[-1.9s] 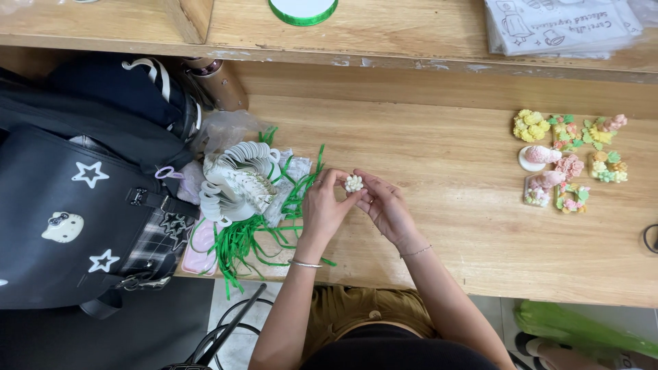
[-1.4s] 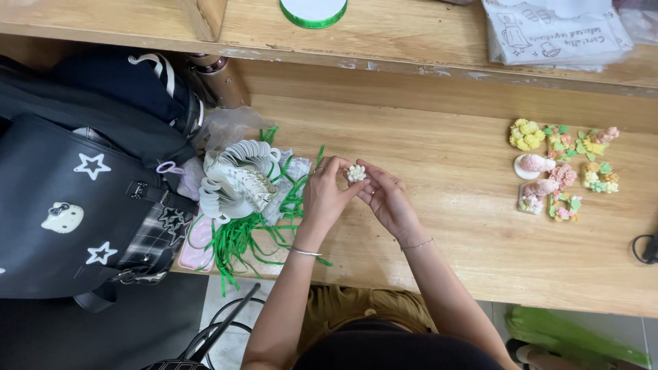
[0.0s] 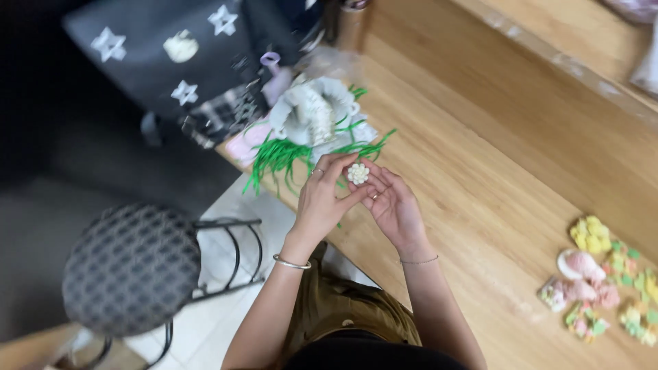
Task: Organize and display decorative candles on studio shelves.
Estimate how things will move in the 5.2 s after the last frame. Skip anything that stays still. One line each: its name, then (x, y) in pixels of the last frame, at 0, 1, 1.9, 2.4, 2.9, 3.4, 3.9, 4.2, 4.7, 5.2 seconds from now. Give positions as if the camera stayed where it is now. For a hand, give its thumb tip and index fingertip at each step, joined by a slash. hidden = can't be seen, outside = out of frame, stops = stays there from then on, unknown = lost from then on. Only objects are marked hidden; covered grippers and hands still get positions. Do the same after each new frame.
small white flower candle: (358, 174) outside outside outside outside outside outside outside hidden hidden
left hand: (371, 190)/(356, 154) outside outside outside outside outside unknown
right hand: (387, 171)/(363, 163) outside outside outside outside outside outside outside unknown

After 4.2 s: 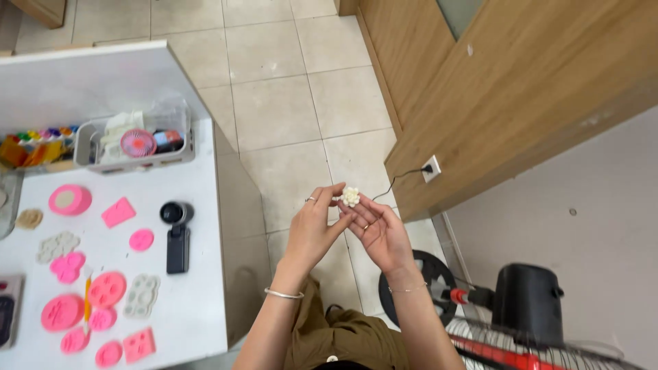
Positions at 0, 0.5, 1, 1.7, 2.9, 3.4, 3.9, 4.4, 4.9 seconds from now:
small white flower candle: (351, 196) (321, 45) outside outside outside outside outside outside outside
left hand: (353, 216)/(343, 186) (320, 57)/(313, 33) outside outside outside outside outside outside outside
right hand: (376, 202)/(354, 193) (344, 54)/(329, 51) outside outside outside outside outside outside outside

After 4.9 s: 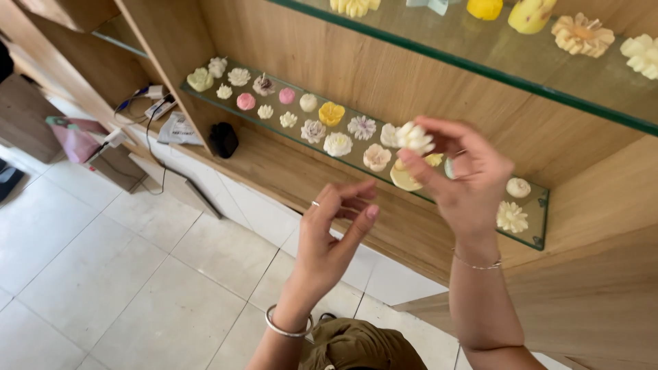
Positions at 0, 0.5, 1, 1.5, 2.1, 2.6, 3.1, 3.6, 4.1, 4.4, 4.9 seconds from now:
small white flower candle: (413, 139) (421, 4) (413, 19) (413, 16) (413, 16) hidden hidden hidden hidden hidden hidden
left hand: (375, 210)/(372, 182) (361, 165)/(369, 156) (351, 143)/(360, 139) (347, 151)/(358, 151) (395, 228)/(401, 236) outside outside outside outside outside outside
right hand: (405, 151)/(422, 119) (411, 17)/outside (401, 34)/(421, 4) (407, 19)/outside (464, 280)/(455, 272) outside outside outside outside outside outside

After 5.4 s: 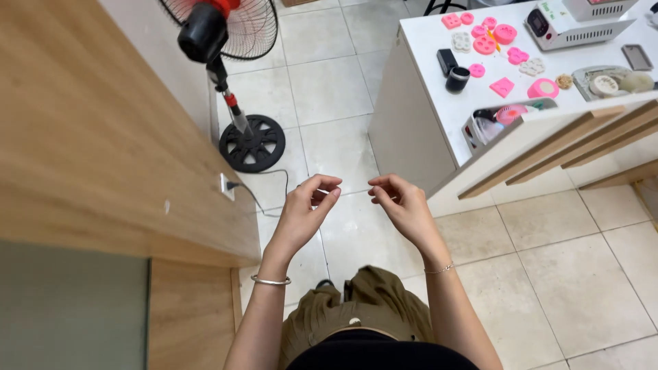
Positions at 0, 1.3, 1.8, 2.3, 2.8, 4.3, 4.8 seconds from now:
left hand: (339, 190)/(340, 184) outside outside outside outside outside outside
right hand: (376, 189)/(371, 186) outside outside outside outside outside outside

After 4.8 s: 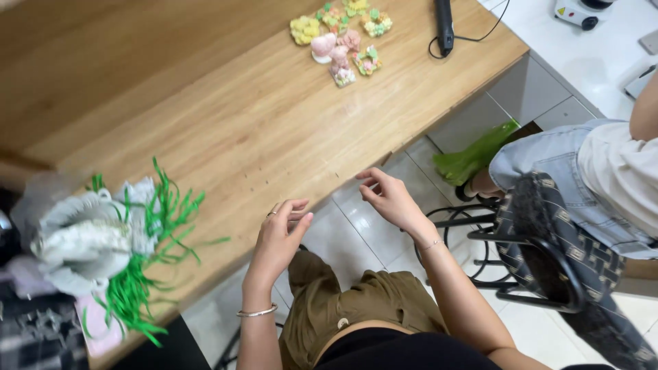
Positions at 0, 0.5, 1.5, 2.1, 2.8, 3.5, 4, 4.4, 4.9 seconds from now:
pink figurine candle on square floral base: (341, 68) (341, 68) (341, 68) (344, 66) (341, 91) (336, 104) (292, 117) (268, 149) (246, 150)
left hand: (310, 216)/(306, 203) (290, 190)/(288, 182) (344, 111)/(335, 107) (331, 123)/(318, 124) (337, 97)/(323, 94) (322, 101)/(344, 100) (275, 118)/(305, 110) (250, 149)/(278, 137) (206, 162)/(226, 135)
right hand: (361, 187)/(358, 176) (351, 177)/(354, 169) (351, 60)/(353, 45) (340, 66)/(343, 52) (344, 77)/(346, 75) (331, 82)/(323, 79) (266, 67)/(264, 73) (239, 77)/(234, 89) (273, 133)/(247, 143)

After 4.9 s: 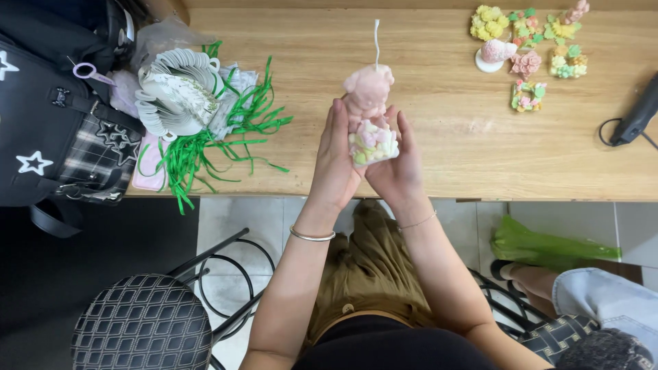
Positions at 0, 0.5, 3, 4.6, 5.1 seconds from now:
pink figurine candle on square floral base: (370, 115) (364, 95) outside outside outside
left hand: (333, 105)/(363, 89) (356, 94)/(340, 73) unknown
right hand: (403, 115)/(372, 106) (389, 75)/(353, 75) outside outside outside

